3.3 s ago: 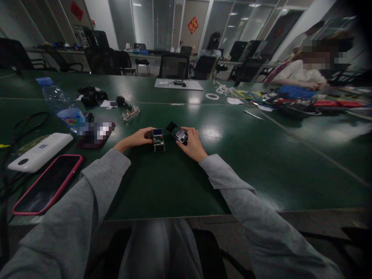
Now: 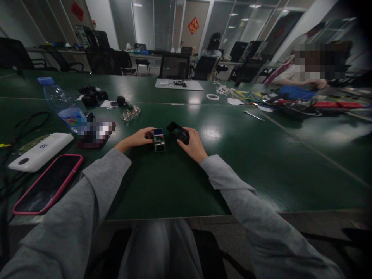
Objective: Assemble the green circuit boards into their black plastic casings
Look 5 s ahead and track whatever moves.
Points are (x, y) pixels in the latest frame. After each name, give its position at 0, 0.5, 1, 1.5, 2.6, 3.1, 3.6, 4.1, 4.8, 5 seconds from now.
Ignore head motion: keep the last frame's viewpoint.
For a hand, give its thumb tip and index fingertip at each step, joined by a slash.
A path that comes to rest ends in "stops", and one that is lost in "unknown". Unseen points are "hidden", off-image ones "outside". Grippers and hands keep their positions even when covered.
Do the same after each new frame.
right hand: (180, 140)/(182, 129) (180, 140)/(182, 129) (180, 140)/(182, 128) (179, 141)/(182, 129) (178, 141)/(181, 130) (177, 145)/(177, 131) (180, 138)/(179, 131) (186, 132)/(186, 130) (180, 140)/(184, 129) (179, 140)/(184, 129)

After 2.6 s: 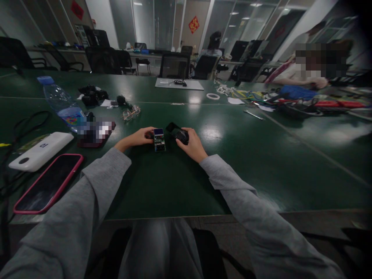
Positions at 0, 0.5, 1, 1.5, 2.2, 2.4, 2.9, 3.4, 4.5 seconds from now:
right hand: (178, 140)/(181, 129) (177, 144)/(177, 130) (180, 137)/(179, 131) (186, 131)/(186, 130) (180, 139)/(184, 129) (179, 139)/(184, 129) (178, 143)/(184, 131) (177, 144)/(184, 132) (181, 142)/(182, 127)

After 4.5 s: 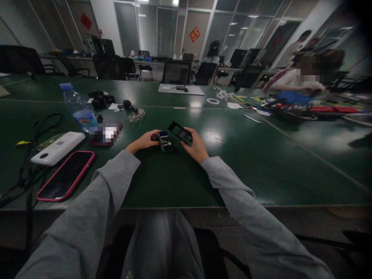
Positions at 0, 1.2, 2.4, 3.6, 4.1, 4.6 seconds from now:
black plastic casing: (180, 133) (181, 132) (180, 136) (192, 131) (234, 143) (324, 169)
right hand: (183, 142)/(184, 129) (183, 142)/(185, 128) (180, 142)/(181, 138) (195, 135)/(201, 130) unknown

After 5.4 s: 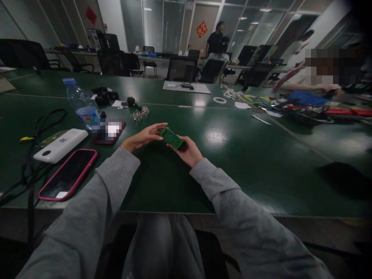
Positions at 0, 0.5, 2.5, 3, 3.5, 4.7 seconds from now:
black plastic casing: (345, 180) (345, 180) hidden (288, 152) (176, 139) (177, 135)
left hand: (161, 141)/(168, 124) (166, 132)/(168, 129) (168, 133)/(172, 135) (168, 133)/(172, 134) (173, 140)/(174, 133) (174, 139)/(171, 133)

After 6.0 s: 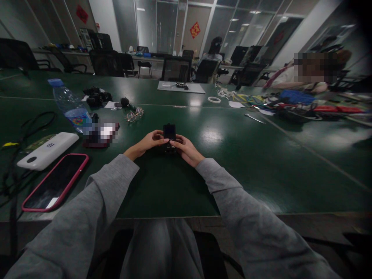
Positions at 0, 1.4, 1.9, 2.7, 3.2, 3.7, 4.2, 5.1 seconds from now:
left hand: (167, 141)/(166, 134) (167, 140)/(166, 135) (167, 140)/(166, 135) (168, 140)/(167, 134) (163, 131)/(164, 128) (166, 142)/(165, 131) stops

